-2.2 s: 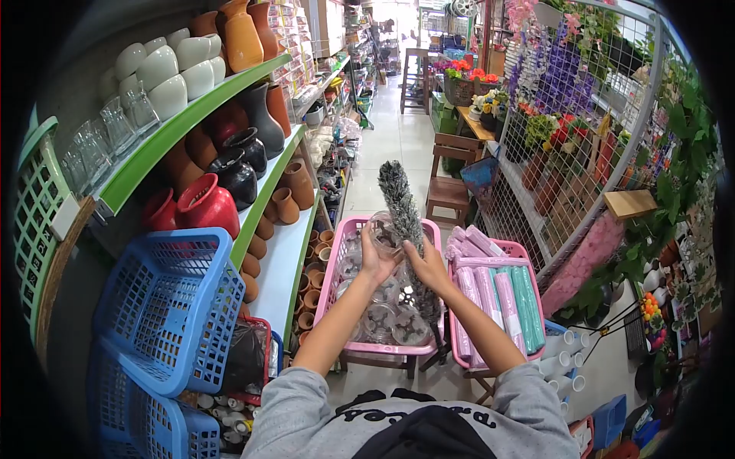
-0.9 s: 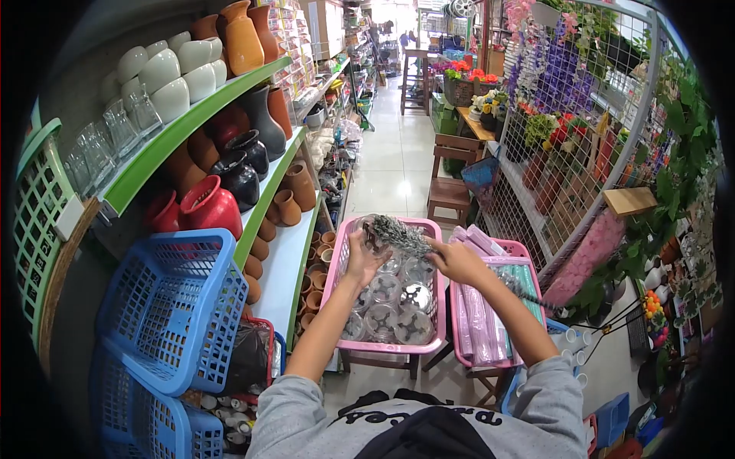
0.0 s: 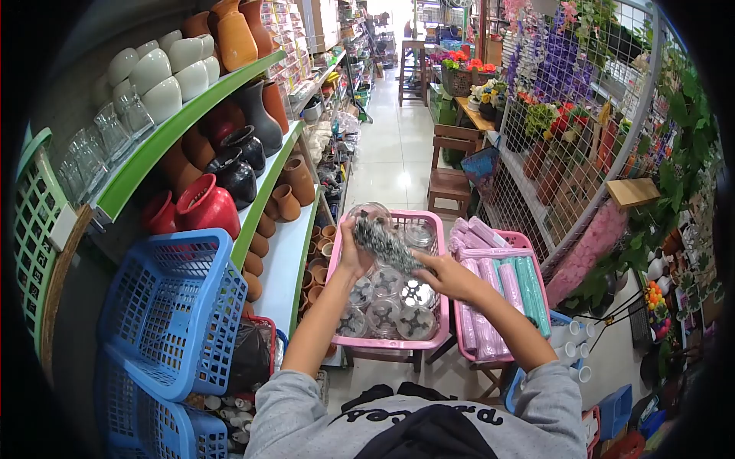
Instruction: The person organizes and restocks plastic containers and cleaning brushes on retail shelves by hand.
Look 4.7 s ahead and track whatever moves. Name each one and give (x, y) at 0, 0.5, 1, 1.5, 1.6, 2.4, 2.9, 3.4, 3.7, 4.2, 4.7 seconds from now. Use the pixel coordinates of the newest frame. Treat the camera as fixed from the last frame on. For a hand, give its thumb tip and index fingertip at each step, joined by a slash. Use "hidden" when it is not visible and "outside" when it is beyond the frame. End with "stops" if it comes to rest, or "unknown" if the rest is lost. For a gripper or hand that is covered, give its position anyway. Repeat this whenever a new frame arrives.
grey fluffy duster: (423, 269) (435, 271) (410, 237) (434, 216) (444, 214) (409, 240) (432, 241) (408, 260) (429, 253) (423, 246) (432, 252)
clear round plastic container: (369, 224) (366, 224) (387, 235) (398, 228) (402, 226) (393, 222) (388, 232) (380, 238) (381, 238) (384, 236) (384, 230)
left hand: (349, 216)/(379, 210) (356, 218)/(378, 211) (381, 220)/(392, 213) (378, 224)/(400, 220) (377, 225)/(399, 219) (382, 227)/(378, 226) (389, 242)/(383, 224) (397, 246)/(390, 232) (395, 245)/(379, 230) (395, 246)/(388, 226) (393, 239)/(377, 226)
right hand: (421, 269)/(413, 248) (428, 277)/(421, 254) (405, 249)/(414, 221) (418, 236)/(420, 221) (427, 228)/(426, 215) (420, 251)/(411, 220) (423, 246)/(420, 218) (416, 267)/(409, 238) (426, 254)/(428, 227) (425, 256)/(422, 227) (428, 250)/(430, 221)

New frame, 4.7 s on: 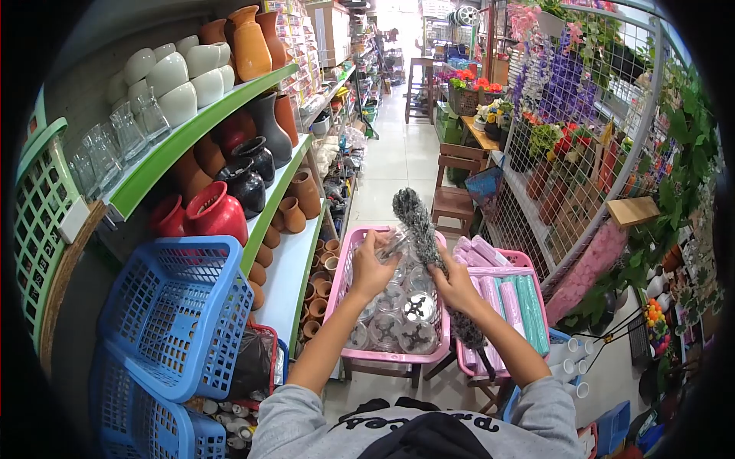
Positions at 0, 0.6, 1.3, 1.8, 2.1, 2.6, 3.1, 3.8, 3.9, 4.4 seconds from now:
grey fluffy duster: (436, 269) (430, 259) (429, 257) (427, 254) (453, 263) (473, 289) (454, 292) (436, 259) (438, 258) (443, 258)
clear round plastic container: (393, 246) (389, 246) (389, 238) (389, 243) (397, 246) (437, 285) (432, 291) (426, 285) stops
left hand: (399, 255)/(385, 242) (402, 256)/(389, 239) (384, 242)/(381, 230) (381, 247)/(378, 234) (385, 252)/(385, 238) (424, 276)/(433, 276) (428, 284)/(419, 273) (400, 261)/(382, 243) stops
right hand: (433, 267)/(435, 238) (432, 266)/(433, 237) (431, 271)/(425, 244) (424, 271)/(419, 241) (444, 262)/(444, 237) (468, 288)/(472, 266) (448, 294)/(450, 272) (429, 258)/(431, 238) (430, 257)/(433, 238) (436, 258)/(439, 240)

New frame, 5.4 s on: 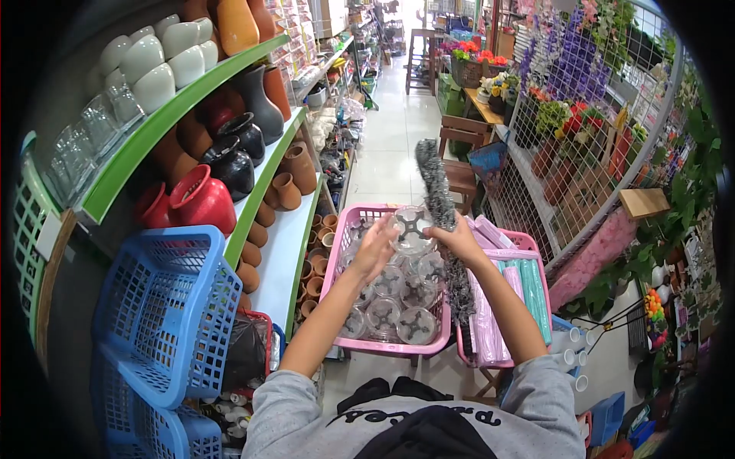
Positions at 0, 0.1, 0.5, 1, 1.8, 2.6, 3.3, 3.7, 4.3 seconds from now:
grey fluffy duster: (447, 229) (449, 233) (419, 247) (422, 259) (422, 251) (409, 268) (434, 253) (425, 251) (418, 248)
clear round plastic container: (412, 231) (414, 230) (383, 232) (382, 235) (374, 230) (370, 226) (370, 222) (365, 217) (385, 233)
left hand: (398, 232)/(394, 215) (389, 231)/(399, 223) (376, 225)/(381, 218) (378, 232)/(380, 223) (381, 244)/(370, 220) (377, 240)/(367, 219) (381, 237)/(367, 218) (353, 217)/(364, 208) (367, 226)/(389, 224)
right hand: (425, 232)/(431, 214) (428, 229)/(434, 217) (425, 252)/(422, 221) (431, 266)/(426, 233) (426, 270)/(417, 234) (411, 276)/(403, 243) (421, 262)/(422, 233) (420, 260)/(421, 228) (421, 261)/(417, 225)

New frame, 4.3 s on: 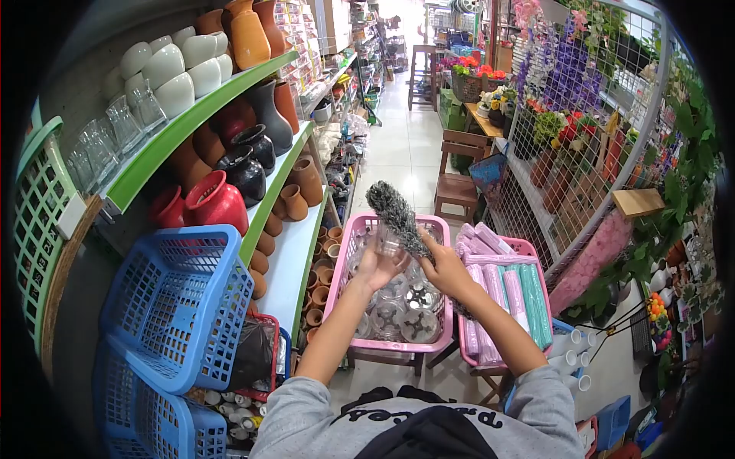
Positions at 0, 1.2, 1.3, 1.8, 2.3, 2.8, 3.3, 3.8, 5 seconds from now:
grey fluffy duster: (420, 247) (420, 277) (433, 273) (445, 263) (434, 265) (440, 265) (452, 271) (475, 259) (497, 279)
clear round plastic container: (426, 271) (426, 271) (426, 271) (426, 271) (426, 271) (426, 271) (426, 271) (426, 271) (453, 266)
clear round plastic container: (389, 239) (378, 230) (376, 232) (379, 235) (380, 238) (377, 241) (376, 248) (399, 251) (431, 260)
left hand: (373, 229)/(393, 227) (360, 219)/(389, 216) (359, 222)/(387, 218) (362, 224)/(390, 219) (358, 226)/(387, 219) (358, 230)/(387, 224) (350, 238)/(379, 233) (378, 240)/(403, 240) (434, 250)/(423, 244)
right hand: (423, 259)/(419, 225) (424, 279)/(416, 254) (433, 275)/(424, 250) (438, 272)/(429, 246) (434, 279)/(422, 252) (435, 275)/(425, 246) (450, 272)/(445, 247) (469, 261)/(477, 235) (430, 281)/(446, 249)

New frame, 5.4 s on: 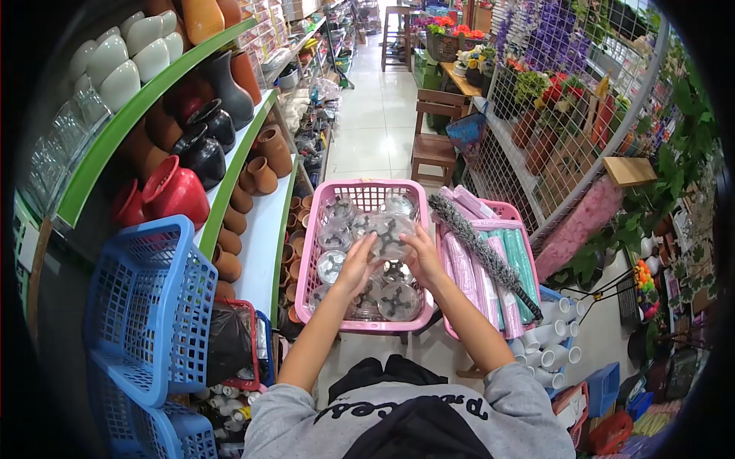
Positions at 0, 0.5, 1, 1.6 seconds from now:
clear round plastic container: (385, 236) (369, 246) (363, 249) (362, 240)
left hand: (370, 236)/(376, 231) (352, 243)/(362, 242) (344, 242)/(357, 238) (375, 260)/(356, 227)
right hand: (400, 236)/(401, 220) (410, 263)/(429, 218) (401, 261)/(423, 211) (407, 260)/(425, 200)

